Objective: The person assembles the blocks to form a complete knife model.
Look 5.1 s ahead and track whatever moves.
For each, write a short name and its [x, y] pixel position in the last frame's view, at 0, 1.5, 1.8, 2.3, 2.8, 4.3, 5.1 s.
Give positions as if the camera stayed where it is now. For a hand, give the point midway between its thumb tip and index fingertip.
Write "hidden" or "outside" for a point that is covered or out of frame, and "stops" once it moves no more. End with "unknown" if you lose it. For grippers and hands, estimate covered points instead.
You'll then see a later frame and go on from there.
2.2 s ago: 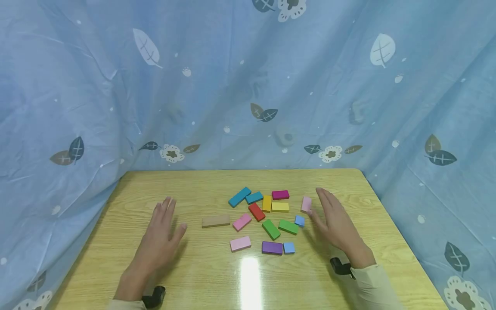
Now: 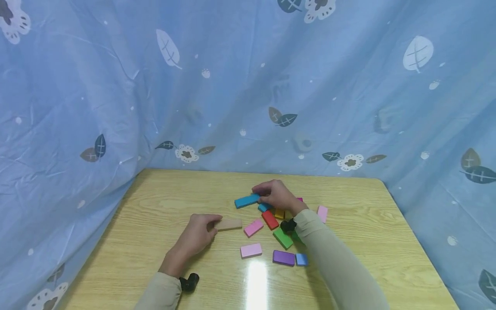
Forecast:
long plain wooden block: [228, 225] [210, 223] [220, 223] stops
long teal-blue block: [247, 201] [250, 225] [257, 228] [250, 226] stops
bright pink block: [253, 227] hidden hidden hidden hidden hidden [291, 236]
green block: [298, 238] [305, 234] [308, 233] [307, 232] [307, 233] hidden hidden
green block: [283, 239] [306, 245] [313, 248] [309, 247] [308, 246] hidden hidden
small light blue square block: [315, 231] [315, 231] [316, 229] [316, 229] [316, 229] hidden [325, 227]
left hand: [219, 226] [201, 225] [211, 225] stops
right hand: [256, 196] [262, 226] [267, 228] [261, 227] [259, 227] [283, 231] [296, 235]

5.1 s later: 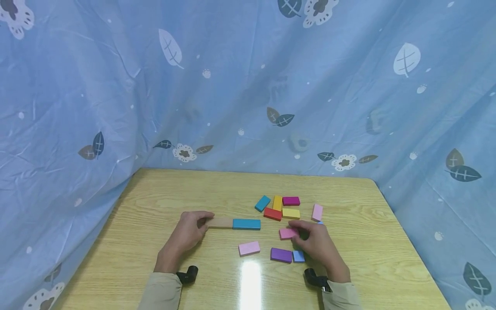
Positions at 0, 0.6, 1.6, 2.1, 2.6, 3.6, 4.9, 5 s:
bright pink block: [288, 233] [280, 227] [271, 225] stops
right hand: [293, 233] [286, 228] [275, 227] [274, 228] [274, 228] [314, 235] [323, 232] [318, 229]

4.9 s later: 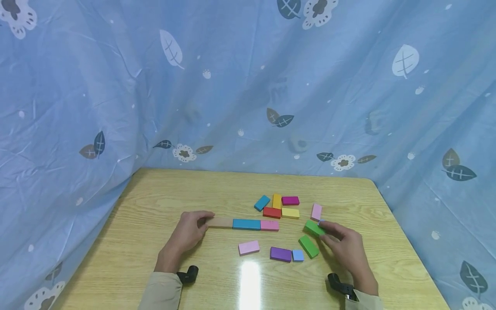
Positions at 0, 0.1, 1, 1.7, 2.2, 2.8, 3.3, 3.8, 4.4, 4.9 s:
green block: [315, 228] [310, 227] [288, 226] stops
green block: [308, 246] [308, 246] [308, 246] [308, 246] [308, 246] [308, 246] [310, 247] [313, 248] [314, 234] [309, 230]
right hand: [322, 231] [317, 228] [293, 227] [293, 228] [292, 228] [303, 230] [312, 245] [317, 247] [319, 233] [313, 228]

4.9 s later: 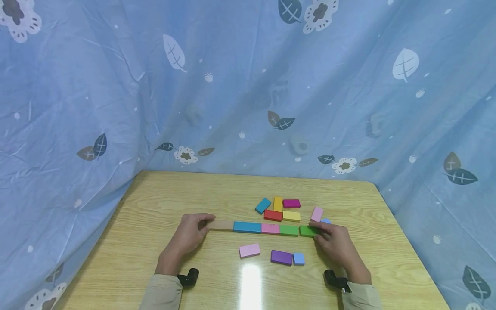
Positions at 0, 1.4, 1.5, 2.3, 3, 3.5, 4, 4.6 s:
pale pink block: [250, 251] [250, 251] [250, 251] [250, 251] [250, 251] [250, 251] [249, 254] [276, 243]
right hand: [314, 231] [313, 232] [314, 231] [312, 232] [273, 245] [255, 251] [253, 255] [281, 244]

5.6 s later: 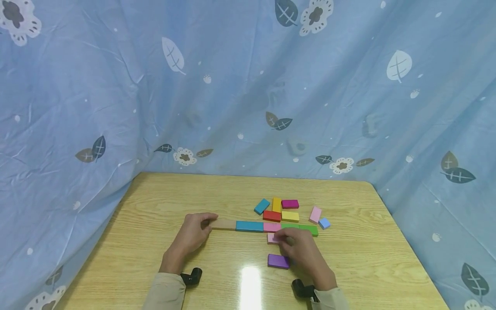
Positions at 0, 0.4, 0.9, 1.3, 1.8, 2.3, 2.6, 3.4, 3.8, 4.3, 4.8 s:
purple block: [278, 261] [278, 261] [278, 261] [278, 261] [278, 261] [278, 261] [278, 261] [278, 261] [278, 261] [275, 260] [256, 238]
small light blue square block: [298, 258] [298, 258] [298, 258] [298, 258] [298, 258] [298, 258] [298, 259] [317, 257] stops
right hand: [278, 243] [277, 240] [277, 240] [286, 243] [298, 250] [300, 251] [291, 250] [302, 253] [291, 262] [281, 262] [262, 240]

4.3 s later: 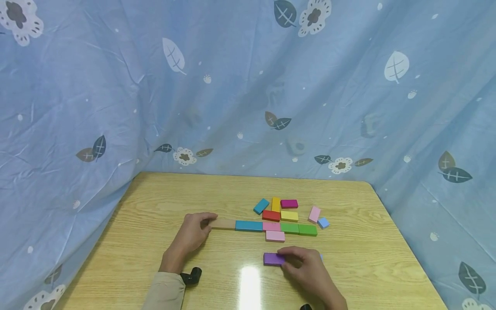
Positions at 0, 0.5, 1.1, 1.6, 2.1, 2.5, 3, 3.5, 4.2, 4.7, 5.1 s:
pale pink block: [314, 214] [314, 214] [314, 214] [314, 214] [314, 214] [314, 214] [311, 211] [312, 211] [314, 212] [309, 217] [280, 237]
purple block: [274, 259] [255, 237] stops
right hand: [280, 261] [262, 239] [260, 236] [258, 238] [295, 210] [322, 208] [312, 210] [315, 212] [322, 213] [317, 220] [289, 238]

